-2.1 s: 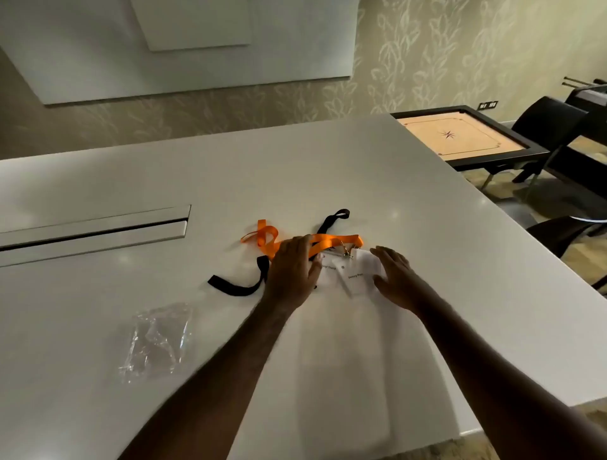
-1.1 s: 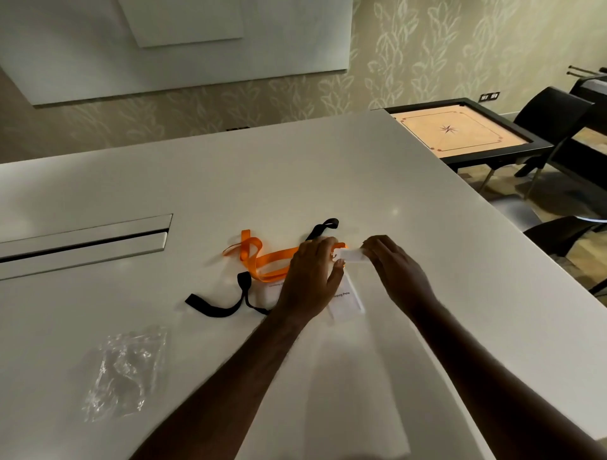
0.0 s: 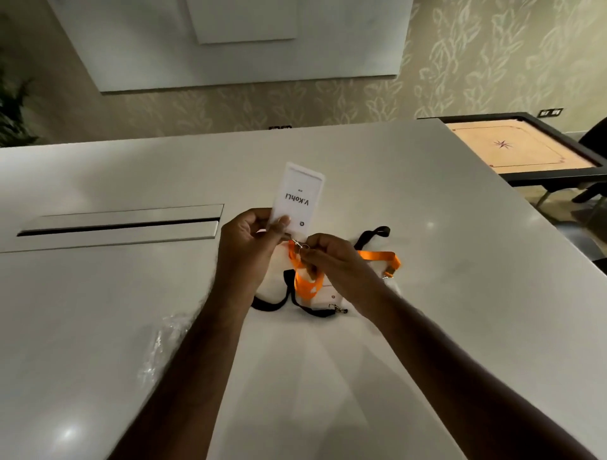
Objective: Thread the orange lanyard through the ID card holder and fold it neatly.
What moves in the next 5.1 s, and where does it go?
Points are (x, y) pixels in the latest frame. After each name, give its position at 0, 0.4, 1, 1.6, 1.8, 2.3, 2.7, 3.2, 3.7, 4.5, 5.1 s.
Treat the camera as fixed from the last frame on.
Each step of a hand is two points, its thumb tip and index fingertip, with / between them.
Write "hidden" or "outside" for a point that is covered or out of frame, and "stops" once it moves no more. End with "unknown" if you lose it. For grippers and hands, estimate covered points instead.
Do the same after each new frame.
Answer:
ID card holder with orange lanyard (V. Kohli): (297, 201) (235, 189) (220, 241) (227, 273) (229, 271) (215, 218) (213, 223) (199, 223) (204, 241) (227, 272) (232, 249)
left hand: (287, 219)/(283, 213) (219, 204)/(216, 197) (196, 232)/(213, 222) (187, 247)/(206, 242) (183, 247)/(200, 239) (182, 219)/(192, 209) (182, 227)/(191, 218) (174, 226)/(179, 218) (182, 240)/(191, 226) (204, 260)/(217, 247) (193, 242)/(204, 226)
right hand: (302, 251)/(301, 259) (263, 263)/(270, 262) (269, 229)/(263, 234) (273, 217)/(264, 226) (270, 235)/(260, 249) (241, 267)/(231, 279) (233, 257)/(227, 272) (240, 269)/(233, 280) (231, 248)/(227, 246) (258, 174)/(250, 152) (253, 263)/(251, 233)

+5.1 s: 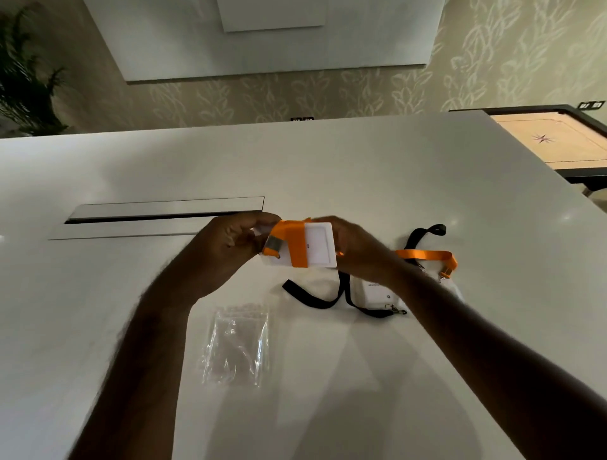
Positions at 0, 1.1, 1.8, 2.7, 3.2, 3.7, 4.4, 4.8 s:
ID card holder with orange lanyard (V. Kohli): (302, 245) (265, 208) (304, 246) (320, 245) (319, 241) (310, 236) (305, 231) (303, 235)
left hand: (271, 237)/(289, 221) (239, 217)/(244, 203) (271, 241)/(282, 225) (287, 239)/(299, 219) (287, 236)/(298, 223) (282, 241)/(289, 224) (276, 244)/(279, 228) (280, 248)/(278, 234)
right hand: (318, 259)/(313, 228) (306, 282)/(300, 285) (313, 221)/(302, 230) (340, 240)/(316, 242) (342, 219)/(316, 229) (311, 268)/(314, 252) (318, 266)/(319, 247) (313, 262)/(316, 253)

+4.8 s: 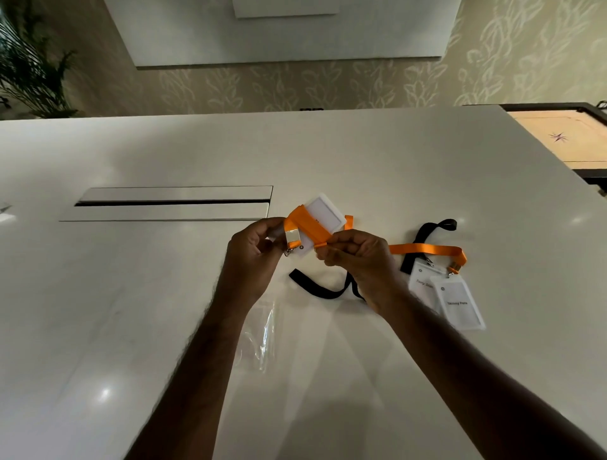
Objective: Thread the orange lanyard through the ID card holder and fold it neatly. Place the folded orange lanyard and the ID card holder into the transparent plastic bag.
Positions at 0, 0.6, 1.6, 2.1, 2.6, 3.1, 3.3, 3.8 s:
ID card holder with orange lanyard (V. Kohli): (313, 224) (322, 239) (332, 291) (339, 292) (345, 292) (356, 292) (361, 292) (378, 285)
transparent plastic bag: (257, 336) (257, 336) (240, 331) (243, 332) (238, 324) (236, 313) (236, 311) (339, 289)
left hand: (289, 236)/(288, 222) (306, 255)/(303, 245) (234, 311)/(214, 304) (235, 303)/(222, 305) (224, 298)/(214, 301) (216, 276)/(215, 279) (216, 273)/(211, 276) (301, 270)/(313, 267)
right hand: (322, 251)/(325, 243) (332, 254)/(321, 248) (341, 288)/(341, 291) (348, 290)/(348, 293) (354, 289)/(355, 294) (369, 289)/(367, 292) (376, 290)/(367, 287) (397, 278)/(387, 276)

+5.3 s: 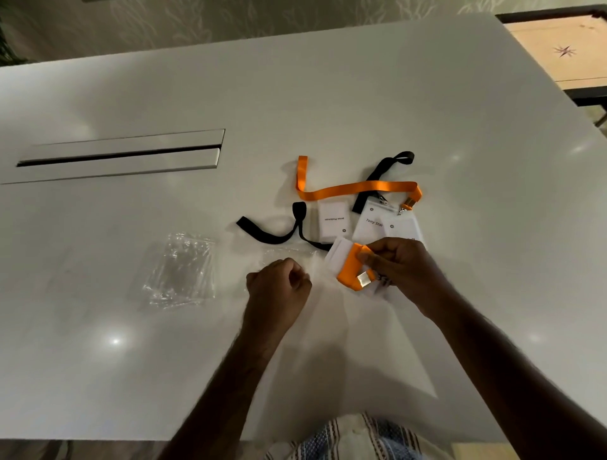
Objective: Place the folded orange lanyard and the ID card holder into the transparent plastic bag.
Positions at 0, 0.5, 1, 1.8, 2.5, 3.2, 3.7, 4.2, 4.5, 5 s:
ID card holder with orange lanyard (V. Kohli): (352, 265) (337, 277) (333, 273) (329, 248) (320, 244) (322, 244) (321, 242) (310, 241) (303, 240) (304, 240)
transparent plastic bag: (287, 257) (289, 258) (295, 245) (301, 236) (298, 238) (305, 239) (309, 238) (304, 239) stops
left hand: (304, 276)/(301, 278) (306, 274)/(303, 280) (320, 270)/(316, 269) (333, 260)/(320, 257) (330, 264)/(317, 260) (339, 268)/(331, 268) (336, 273)/(328, 272) (314, 252)/(304, 250) (314, 260)/(307, 258) (316, 271)/(311, 262)
right hand: (361, 251)/(362, 253) (343, 265)/(348, 265) (338, 262)/(339, 255) (335, 250)/(336, 240) (328, 246)/(332, 246) (335, 240)/(346, 240) (332, 236)/(349, 235) (318, 265)/(326, 240) (315, 261)/(325, 237) (319, 255)/(331, 253)

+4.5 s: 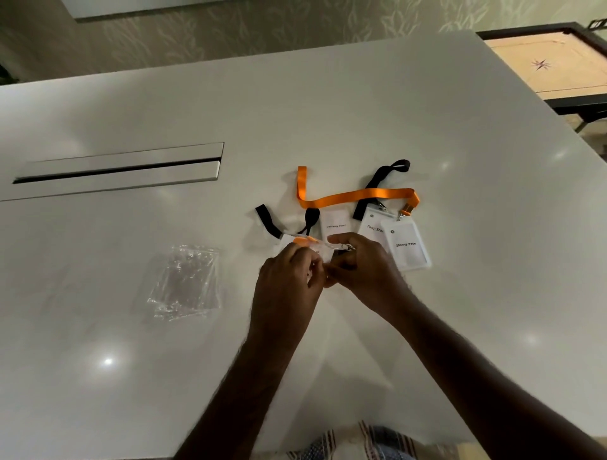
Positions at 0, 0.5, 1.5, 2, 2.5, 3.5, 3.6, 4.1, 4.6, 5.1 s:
ID card holder with orange lanyard (V. Kohli): (308, 247) (309, 247) (304, 251) (313, 269) (309, 270) (324, 269) (326, 266) (311, 263) (223, 260) (99, 253)
transparent plastic bag: (303, 246) (305, 247) (304, 252) (311, 265) (309, 264) (323, 264) (325, 261) (310, 257) (223, 254) (102, 248)
left hand: (320, 265)/(314, 264) (322, 276)/(317, 268) (289, 245)/(278, 256) (279, 246)/(276, 246) (278, 243)/(280, 244) (307, 235)/(306, 239) (305, 232)/(307, 233) (293, 245)/(292, 238) (193, 244)/(191, 238) (58, 237)/(61, 231)
right hand: (321, 267)/(329, 243) (324, 261)/(336, 259) (331, 256)/(327, 244) (334, 236)/(334, 234) (335, 237)/(328, 232) (345, 227)/(342, 231) (344, 227)/(339, 230) (320, 250)/(323, 247) (220, 251)/(227, 247) (84, 249)/(91, 237)

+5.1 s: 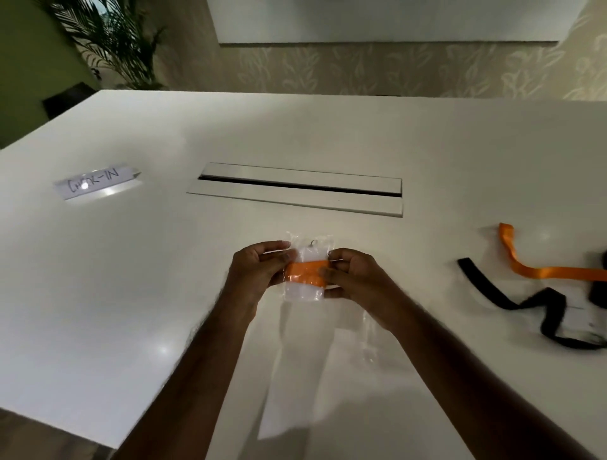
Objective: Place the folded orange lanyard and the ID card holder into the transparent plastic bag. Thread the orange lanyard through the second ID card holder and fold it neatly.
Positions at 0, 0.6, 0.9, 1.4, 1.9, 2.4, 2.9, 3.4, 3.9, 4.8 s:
ID card holder with orange lanyard (V. Kohli): (306, 272) (225, 227) (208, 220) (204, 219) (209, 216) (200, 215) stops
transparent plastic bag: (307, 267) (225, 225) (209, 219) (206, 217) (209, 216) (200, 213) stops
ID card holder with orange lanyard (Skinny Pete): (550, 272) (550, 272) (550, 272) (550, 272) (550, 272) (550, 272) (550, 272) (550, 272) (585, 337) outside
left hand: (295, 252)/(289, 244) (210, 209)/(206, 203) (197, 203)/(192, 199) (195, 204)/(191, 201) (196, 200)/(191, 193) (254, 225)/(250, 205) (389, 260)/(380, 227) (512, 303)/(505, 265) (567, 325)/(567, 304) outside
right hand: (318, 270)/(322, 259) (227, 225)/(243, 215) (210, 222)/(219, 214) (206, 228)/(208, 226) (217, 228)/(229, 217) (293, 237)/(307, 216) (458, 266)/(453, 234) (599, 314)/(604, 286) outside outside

